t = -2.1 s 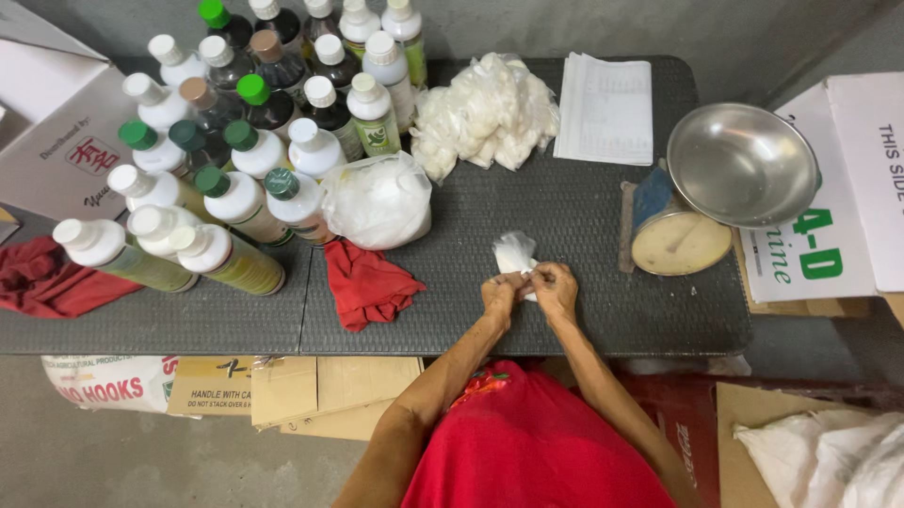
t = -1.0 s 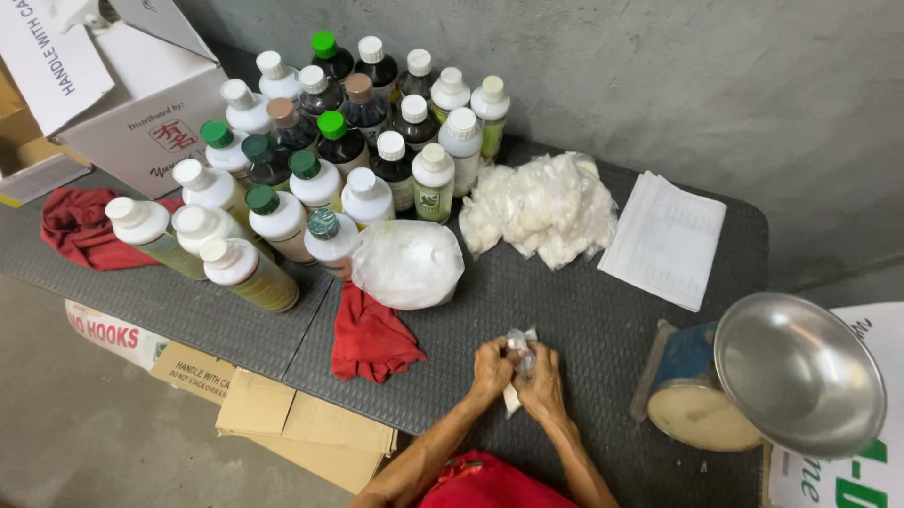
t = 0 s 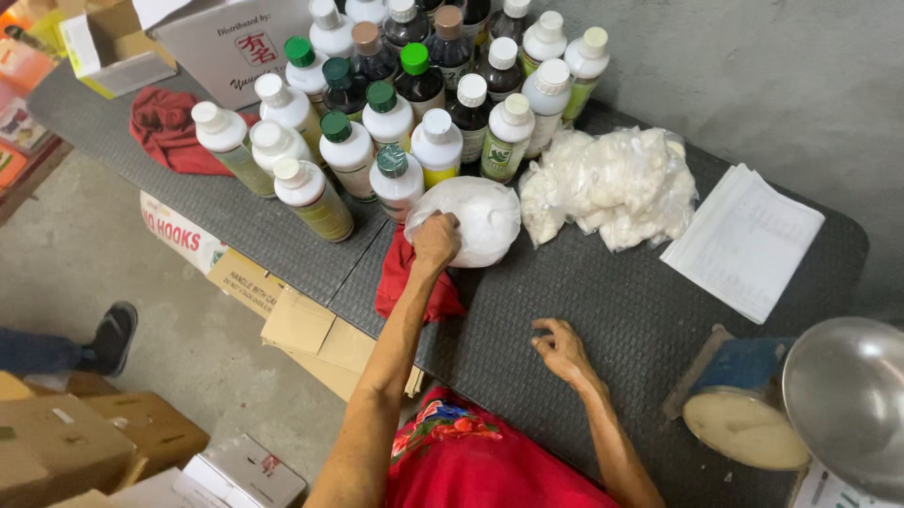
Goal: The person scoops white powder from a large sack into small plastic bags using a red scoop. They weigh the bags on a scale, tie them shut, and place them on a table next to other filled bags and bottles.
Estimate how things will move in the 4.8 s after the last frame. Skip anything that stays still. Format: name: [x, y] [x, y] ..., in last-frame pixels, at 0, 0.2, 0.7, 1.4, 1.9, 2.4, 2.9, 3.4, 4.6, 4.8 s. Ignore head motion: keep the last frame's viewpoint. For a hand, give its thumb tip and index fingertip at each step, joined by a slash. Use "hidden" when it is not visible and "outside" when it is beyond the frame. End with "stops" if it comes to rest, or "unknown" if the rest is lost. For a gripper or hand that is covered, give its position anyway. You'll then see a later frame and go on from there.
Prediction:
small clear open plastic bag: [432, 219] [437, 193] [560, 288] [631, 415] outside outside outside outside outside outside
left hand: [452, 230]/[456, 223] [443, 195]/[439, 198] [528, 284]/[522, 279] [583, 355]/[588, 362] [668, 503]/[658, 500] outside outside outside outside outside
right hand: [536, 340]/[535, 325] [532, 350]/[530, 333] [565, 294]/[575, 275] [685, 463]/[678, 465] outside outside outside outside outside outside

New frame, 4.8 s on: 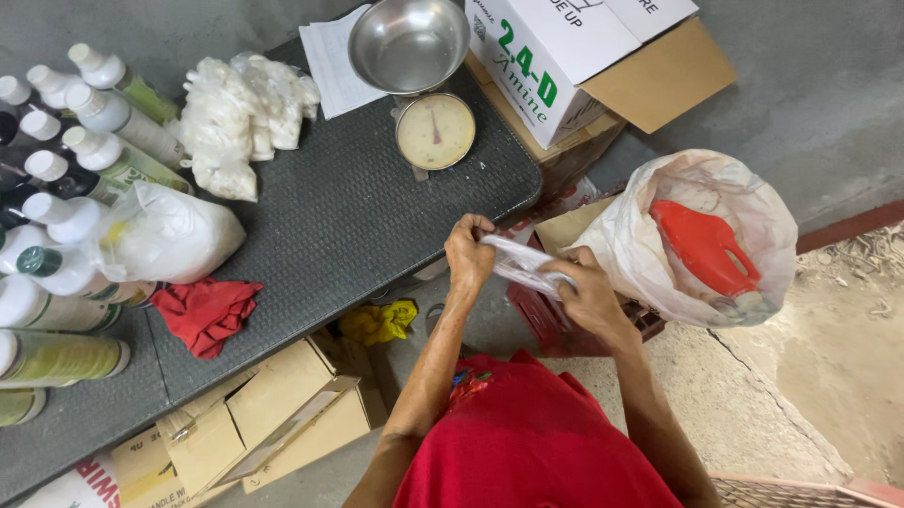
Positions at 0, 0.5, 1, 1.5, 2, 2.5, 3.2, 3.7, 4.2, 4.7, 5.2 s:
small clear open plastic bag: [521, 261] [545, 252] [519, 244] [539, 189] [573, 157] [622, 144] [606, 150] [626, 143] [684, 117] [601, 174] [601, 173]
red plastic scoop: [705, 247] [705, 247] [705, 247] [677, 237] [658, 231] [672, 271] [663, 285] [675, 271] [718, 274] [710, 268] [657, 249]
large white sack of powder: [699, 238] [699, 238] [699, 238] [699, 238] [699, 238] [652, 239] [643, 248] [658, 245] [679, 241] [706, 236] [714, 232]
left hand: [489, 239]/[490, 226] [500, 252]/[502, 235] [490, 227]/[496, 211] [546, 195]/[546, 181] [645, 167]/[641, 143] [690, 197]/[699, 173] [667, 219]/[685, 199] [715, 176]/[718, 169] [728, 189]/[740, 166] [644, 214]/[638, 182] [660, 179]/[669, 157]
right hand: [555, 284]/[548, 259] [559, 271]/[578, 226] [568, 287]/[563, 265] [688, 268]/[713, 251] [656, 257]/[692, 240] [670, 292]/[707, 282] [648, 295]/[685, 307] [682, 294]/[698, 286] [713, 282]/[712, 275] [704, 288]/[722, 276] [656, 263]/[668, 255]

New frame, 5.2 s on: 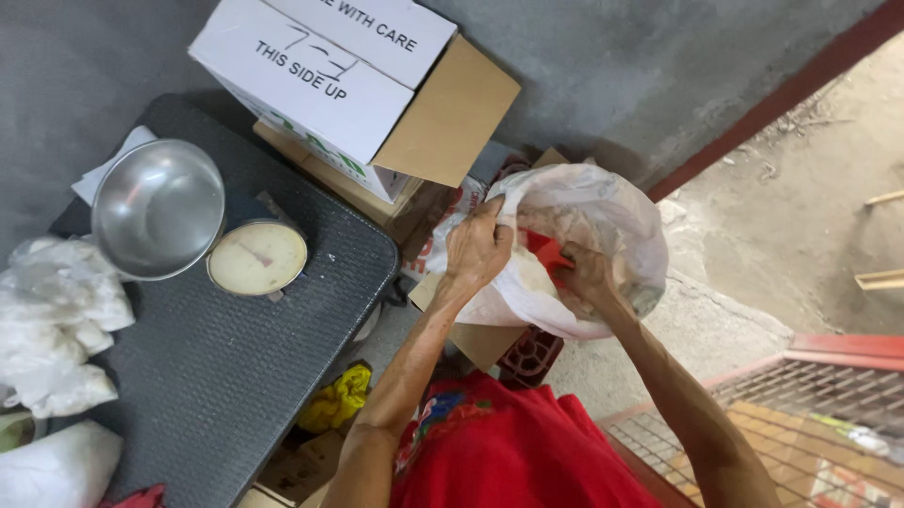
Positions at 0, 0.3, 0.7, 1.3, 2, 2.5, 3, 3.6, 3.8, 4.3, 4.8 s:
small clear open plastic bag: [445, 240] [428, 245] [448, 236] [333, 273] [440, 277] [433, 288] [512, 247] [573, 269] [566, 274] [439, 243] [164, 216]
red plastic scoop: [548, 254] [554, 255] [571, 271] [545, 289] [522, 289] [552, 291] [645, 307] [602, 320] [599, 312] [487, 252] [189, 202]
large white sack of powder: [576, 250] [556, 254] [551, 261] [547, 250] [558, 255] stops
left hand: [502, 224]/[502, 196] [472, 233]/[468, 209] [465, 255]/[457, 230] [376, 275]/[388, 265] [427, 271]/[440, 240] [445, 272]/[452, 247] [519, 193]/[506, 188] [584, 240]/[574, 228] [581, 259]/[574, 248] [443, 229]/[458, 216] [123, 195]/[141, 182]
right hand: [554, 268]/[561, 255] [573, 278]/[582, 266] [586, 302]/[600, 296] [555, 320]/[574, 314] [535, 314]/[550, 306] [569, 324]/[588, 316] [663, 351]/[681, 354] [621, 352]/[639, 347] [615, 339]/[635, 326] [502, 267]/[515, 241] [216, 202]/[206, 169]

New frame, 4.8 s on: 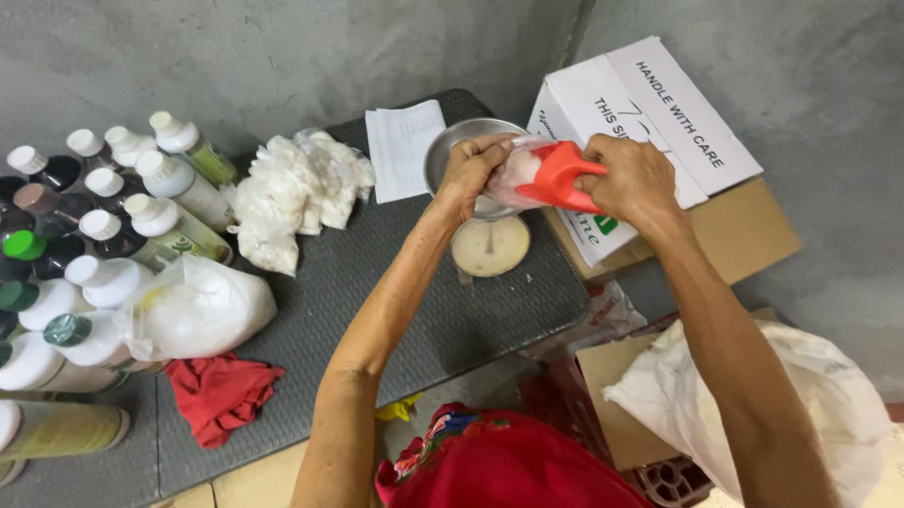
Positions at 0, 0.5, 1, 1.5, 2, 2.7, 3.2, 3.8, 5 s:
small clear open plastic bag: [514, 172] [480, 170] [480, 168] [476, 160] [479, 172] [504, 177] [491, 166] [489, 172] [485, 157]
red plastic scoop: [557, 175] [496, 141] [490, 146] [487, 139] [508, 156] [522, 154] [518, 144] [516, 154] [542, 154]
left hand: [509, 143]/[521, 142] [461, 150]/[468, 145] [462, 150]/[472, 144] [457, 136]/[462, 124] [469, 170]/[448, 156] [485, 188]/[505, 182] [467, 166]/[476, 160] [492, 176]/[501, 170] [461, 158]/[452, 128]
right hand: [578, 187]/[589, 161] [506, 135]/[506, 141] [509, 135]/[493, 137] [509, 139]/[491, 127] [535, 162]/[527, 144] [537, 162]/[526, 142] [546, 152]/[539, 137] [526, 160]/[518, 144] [566, 171]/[572, 155]

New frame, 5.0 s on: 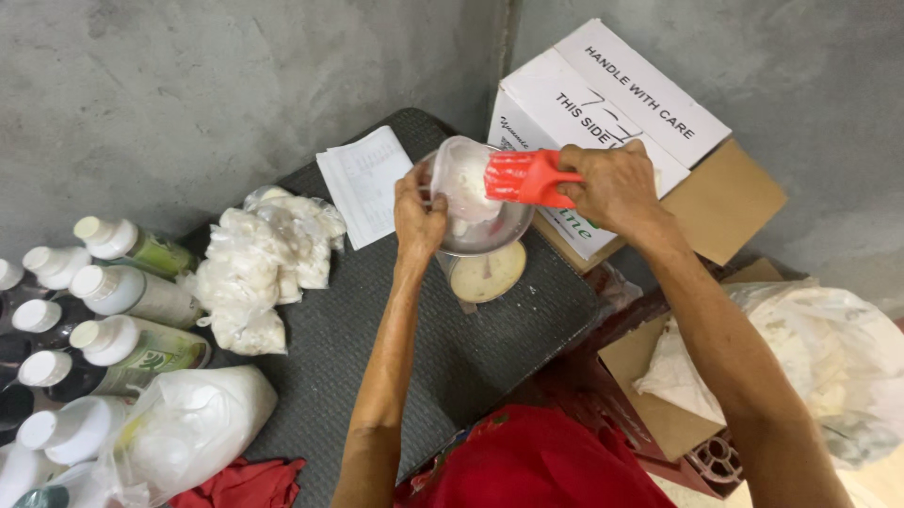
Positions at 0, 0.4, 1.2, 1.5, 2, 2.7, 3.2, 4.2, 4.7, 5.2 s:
small clear open plastic bag: [465, 186] [491, 185] stops
red plastic scoop: [531, 178] [678, 214] [849, 413] [839, 430] [766, 401] [824, 401] [839, 412] [806, 393] [798, 410] [785, 402]
large white sack of powder: [791, 367] [791, 367] [790, 372] [790, 394] [802, 393] [795, 370] [777, 377] [785, 375] [788, 369] [775, 361]
left hand: [440, 197]/[423, 166] [493, 229]/[487, 206] [729, 409]/[691, 355] [717, 441]/[687, 381] [747, 446]/[722, 382] [734, 402]/[710, 347] [705, 391]/[683, 349] [730, 406]/[693, 357] [744, 406]/[709, 363] [730, 394]/[700, 362]
right hand: [563, 191]/[565, 172] [725, 251]/[745, 240] [879, 436]/[868, 424] [872, 443]/[850, 435] [791, 427]/[793, 407] [859, 440]/[867, 434] [858, 442]/[867, 430] [835, 425]/[847, 418] [832, 449]/[843, 445] [813, 444]/[827, 439]

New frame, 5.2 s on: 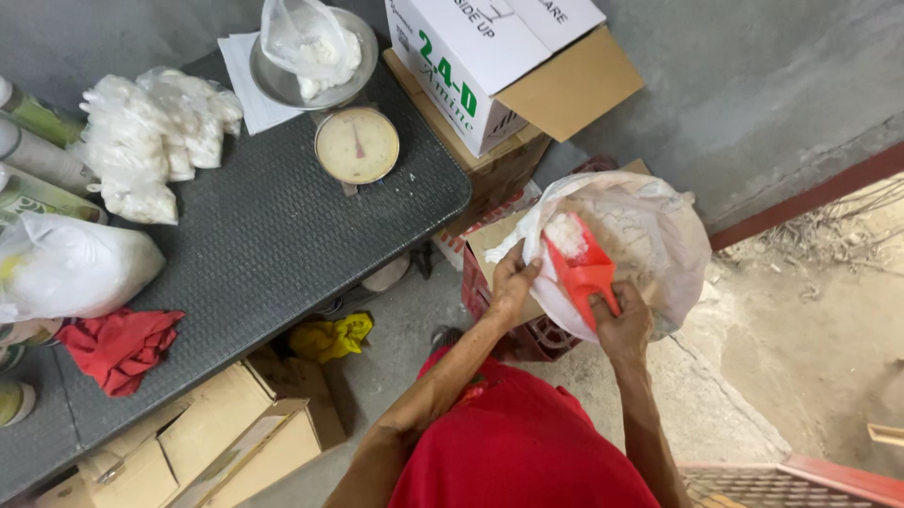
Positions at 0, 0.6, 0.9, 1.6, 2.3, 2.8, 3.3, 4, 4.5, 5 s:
small clear open plastic bag: [311, 45] [311, 45] [311, 45] [311, 45] [263, 51] [259, 59] [260, 57] [263, 39] [281, 33] [281, 33]
red plastic scoop: [579, 264] [593, 267] [634, 279] [615, 223] [366, 77] [294, 58] [292, 51] [355, 44] [635, 207] [597, 188]
left hand: [540, 261]/[528, 239] [540, 257]/[540, 244] [535, 255]/[523, 231] [487, 247]/[478, 218] [246, 51]/[222, 44] [260, 30]/[276, 34] [261, 34]/[276, 33] [248, 51]/[228, 34] [425, 167]/[427, 152] [458, 206]/[464, 183]
right hand: [594, 296]/[605, 292] [608, 303]/[622, 295] [646, 313]/[664, 308] [641, 257]/[653, 247] [394, 92]/[402, 81] [316, 56]/[303, 47] [325, 51]/[310, 39] [389, 72]/[395, 60] [667, 240]/[683, 241] [639, 197]/[648, 189]

